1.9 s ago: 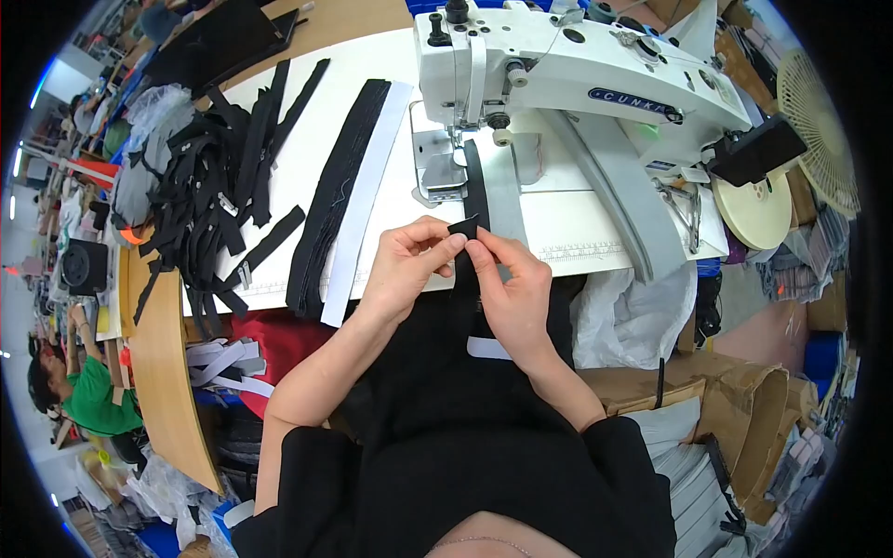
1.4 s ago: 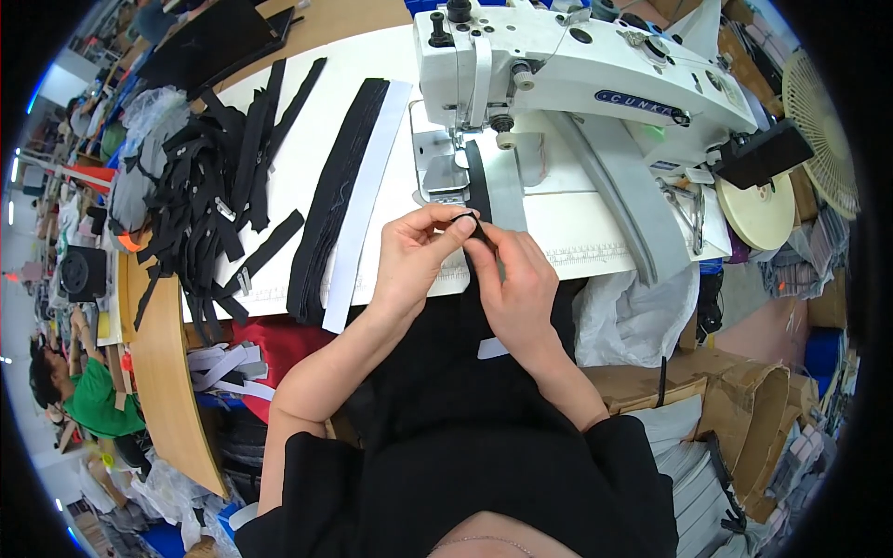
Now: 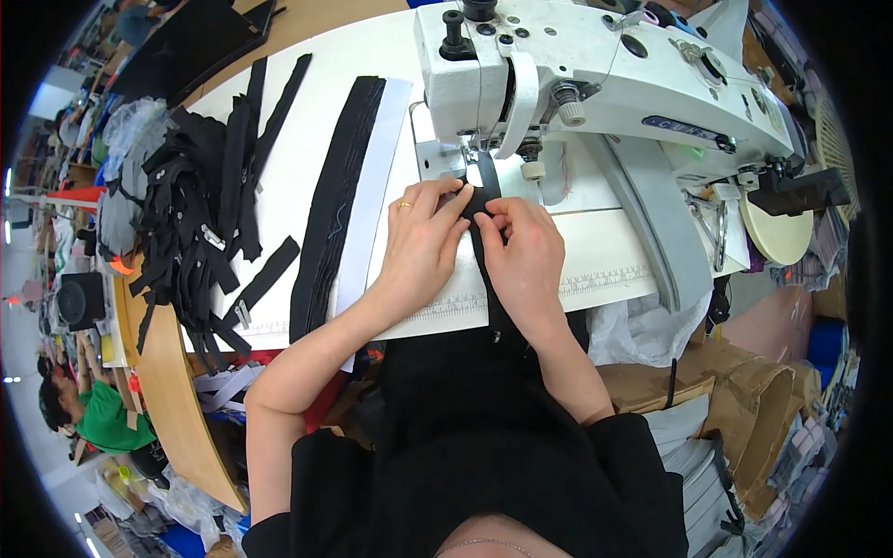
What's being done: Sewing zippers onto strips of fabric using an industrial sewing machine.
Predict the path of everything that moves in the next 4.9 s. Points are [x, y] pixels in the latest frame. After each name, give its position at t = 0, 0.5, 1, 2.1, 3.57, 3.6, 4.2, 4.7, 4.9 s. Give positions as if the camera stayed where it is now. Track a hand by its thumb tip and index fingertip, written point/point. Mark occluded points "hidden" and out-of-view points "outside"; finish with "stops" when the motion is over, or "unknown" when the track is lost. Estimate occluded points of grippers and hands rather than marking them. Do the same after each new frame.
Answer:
black fabric strip with white backing: [493, 272] [491, 273] [489, 272] [479, 275] [462, 293] [462, 290] [485, 290] [488, 323] [490, 328]
black zipper with silver pulls: [498, 276] [498, 276] [498, 276] [498, 276] [509, 312] [509, 312] [521, 329] [535, 379] [542, 400]
gray fabric strip: [516, 186] [516, 186] [516, 186] [516, 186] [516, 186] [516, 186] [516, 186] [516, 186] [524, 273]
left hand: [462, 226]/[469, 191] [460, 230]/[467, 194] [456, 170]/[453, 163] [450, 163]/[443, 160] [478, 363]/[481, 338] [479, 371]/[483, 346] [509, 330]/[514, 338] [526, 400]/[519, 404] [526, 400]/[521, 403]
right hand: [483, 218]/[495, 211] [485, 207]/[496, 208] [483, 203]/[505, 208] [478, 194]/[505, 194] [502, 344]/[517, 355] [501, 344]/[517, 353] [514, 379]/[517, 380] [523, 420]/[532, 431] [527, 433]/[544, 418]

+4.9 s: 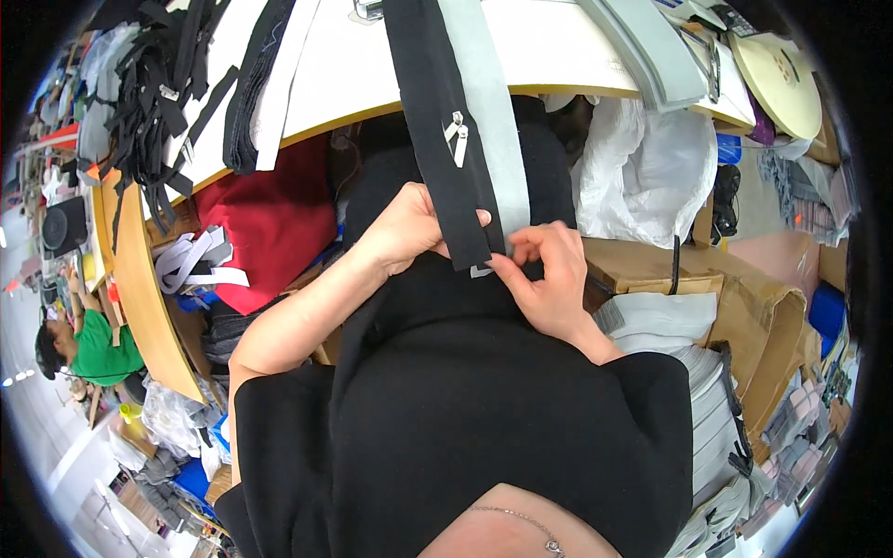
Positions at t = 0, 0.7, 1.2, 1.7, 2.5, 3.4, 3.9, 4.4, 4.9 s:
black fabric strip with white backing: [428, 112] [423, 111] [440, 94] [419, 104] [357, 100] [406, 94] [407, 91] [438, 70] [429, 66]
black zipper with silver pulls: [459, 112] [455, 112] [458, 103] [452, 110] [439, 101] [440, 100] [445, 103] [438, 113] [438, 114]
gray fabric strip: [495, 112] [503, 113] [486, 79] [491, 76] [477, 56] [457, 47] [459, 42] [458, 19] [454, 24]
left hand: [485, 213]/[481, 221] [481, 214]/[477, 208] [444, 172]/[442, 152] [444, 130]/[448, 128] [394, 91]/[403, 112] [430, 107]/[437, 126] [420, 140]/[417, 128] [383, 20]/outside [387, 23]/[400, 9]
right hand: [491, 264]/[511, 242] [502, 272]/[492, 259] [496, 274]/[483, 262] [488, 281]/[480, 272] [479, 285]/[469, 278] [479, 288]/[466, 283] [477, 286]/[465, 276] stops

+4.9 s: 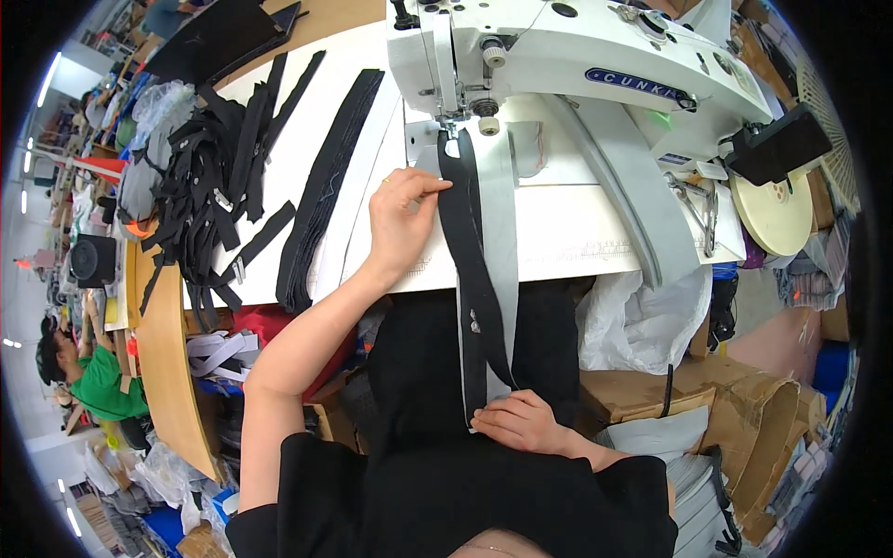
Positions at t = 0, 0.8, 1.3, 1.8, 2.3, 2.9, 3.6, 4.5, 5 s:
black fabric strip with white backing: [467, 251] [483, 237] [466, 230] [474, 230] [478, 229] [470, 228] [448, 227] [446, 234] [449, 221]
black zipper with silver pulls: [469, 286] [470, 268] [470, 280] [472, 277] [468, 265] [469, 274] [474, 259] [476, 259] [474, 238]
gray fabric strip: [501, 262] [510, 243] [508, 249] [511, 245] [512, 238] [508, 245] [500, 253] [506, 252] [504, 235]
left hand: [433, 194]/[446, 183] [443, 210]/[469, 193] [431, 195]/[444, 179] [444, 199]/[455, 177] [448, 205]/[468, 184] [438, 202]/[443, 170] [402, 282]/[453, 268] [441, 180]/[452, 167] [441, 180]/[449, 165]
right hand: [487, 427]/[475, 422] [483, 422]/[471, 414] [483, 423]/[469, 413] [484, 421]/[470, 413] [479, 417]/[466, 409] [482, 415]/[471, 406] [485, 413]/[473, 404] [484, 412]/[473, 405] [479, 389]/[474, 382]

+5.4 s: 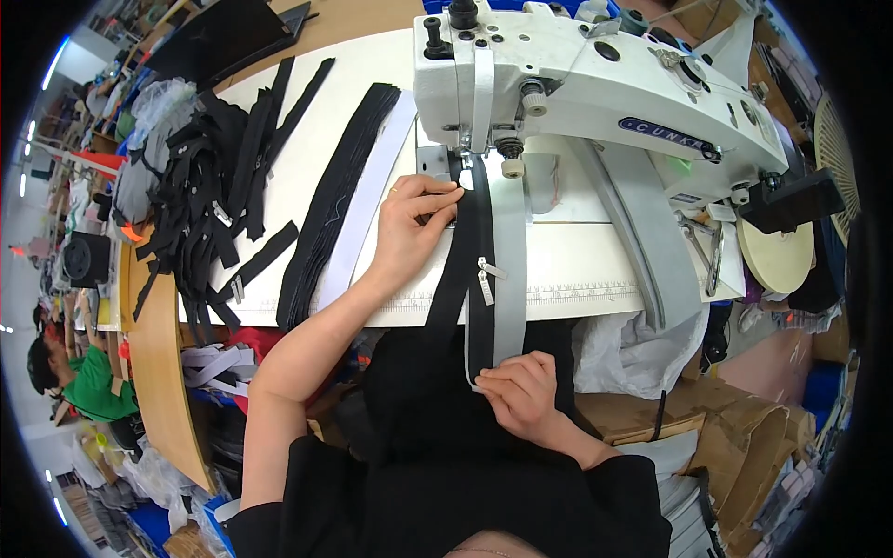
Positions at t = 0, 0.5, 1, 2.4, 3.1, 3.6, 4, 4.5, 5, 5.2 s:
black fabric strip with white backing: [458, 251] [460, 241] [464, 227] [453, 219] [441, 197] [447, 215] [462, 218] [463, 200] [474, 194] [475, 188]
black zipper with silver pulls: [481, 251] [487, 234] [485, 225] [483, 224] [466, 227] [474, 233] [483, 222] [482, 207] [488, 201] [486, 195]
gray fabric strip: [511, 251] [511, 240] [511, 233] [514, 262] [515, 233] [514, 230] [517, 225] [514, 217] [511, 211] [508, 205]
left hand: [447, 209]/[461, 190] [447, 211]/[461, 191] [450, 217]/[460, 196] [453, 259]/[483, 245] [441, 232]/[456, 212] [442, 226]/[457, 211] [445, 232]/[456, 203] [454, 231]/[462, 208] [451, 232]/[462, 199] [445, 235]/[459, 199]
right hand: [484, 388]/[482, 381] [485, 347]/[485, 339] [485, 325]/[485, 315] [499, 205]/[513, 195] [498, 315]/[494, 288] [494, 311]/[499, 306] [495, 314]/[500, 306] [501, 314]/[499, 302] [498, 295]/[494, 271] [495, 285]/[492, 260]

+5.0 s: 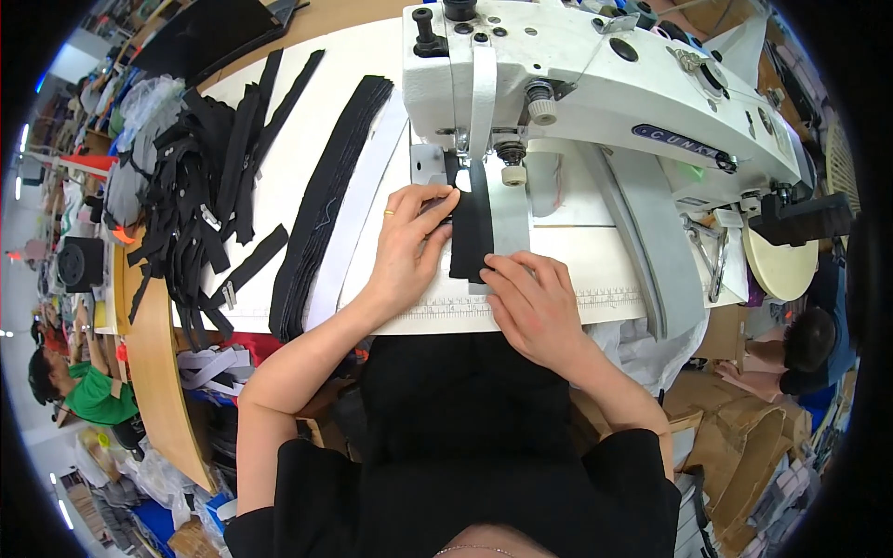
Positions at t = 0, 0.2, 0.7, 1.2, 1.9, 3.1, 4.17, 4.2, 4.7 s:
black fabric strip with white backing: [470, 212] [472, 204] [473, 193] [455, 156] hidden [347, 47] stops
black zipper with silver pulls: [486, 212] [484, 205] [483, 196] [475, 179] hidden [401, 16] stops
gray fabric strip: [509, 212] [506, 206] [503, 195] [489, 183] hidden hidden hidden hidden hidden
gray fabric strip: [661, 234] [661, 234] [661, 234] [661, 234] [661, 234] [505, 320] [482, 329] stops
left hand: [446, 234]/[458, 200] [440, 237]/[455, 201] [449, 240]/[457, 199] [451, 240]/[456, 197] [459, 240]/[460, 202] [521, 253]/[529, 238] [335, 178]/[316, 171] [335, 177]/[317, 170] [285, 148]/[271, 135]
right hand: [496, 301]/[491, 276] [493, 291]/[490, 265] [492, 246]/[492, 231] [479, 234]/[492, 221] [535, 214]/[547, 200] [513, 371]/[522, 365] [539, 257]/[540, 252] stops

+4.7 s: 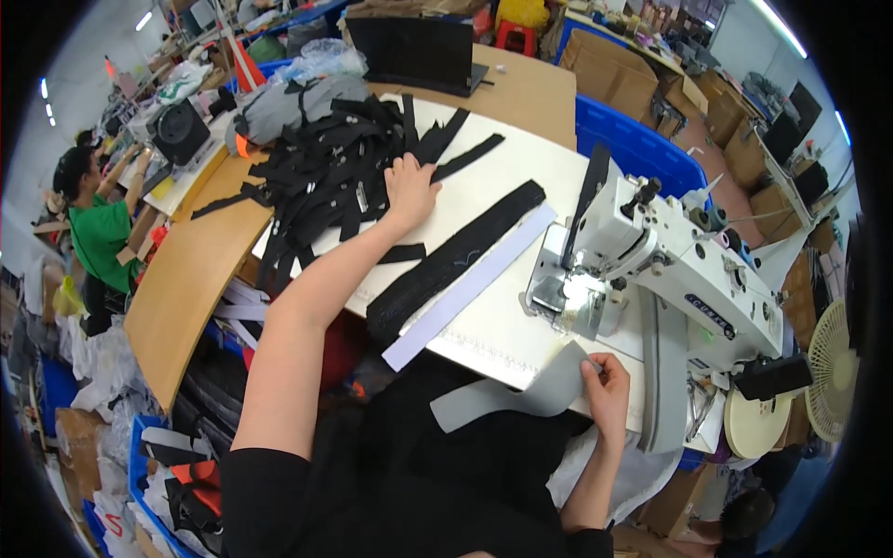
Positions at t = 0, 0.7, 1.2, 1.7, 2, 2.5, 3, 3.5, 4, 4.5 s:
gray fabric strip: [516, 399] [505, 394] [485, 420] [533, 407] [573, 415] [569, 409] [589, 394] [588, 388] [574, 384] [566, 369]
black zipper with silver pulls: [446, 169] [508, 209] [522, 305] [554, 365] [562, 385] [569, 381] [576, 369] [574, 364] [554, 367] [542, 361]
left hand: [437, 188]/[433, 171] [531, 214]/[535, 201] [538, 245]/[559, 259] [565, 372]/[570, 362] [568, 402]/[583, 356] [572, 394]/[566, 381] [592, 338]/[593, 336] [589, 335]/[594, 324] [566, 341]/[567, 333] [538, 319]/[545, 294]
right hand: [584, 364]/[585, 362] [568, 368]/[566, 364] [507, 416]/[508, 416] [596, 379]/[595, 382] [605, 376]/[606, 371] [608, 374]/[609, 365] [615, 343]/[620, 336] [611, 331]/[620, 323] [585, 336]/[590, 335] [565, 308]/[577, 308]

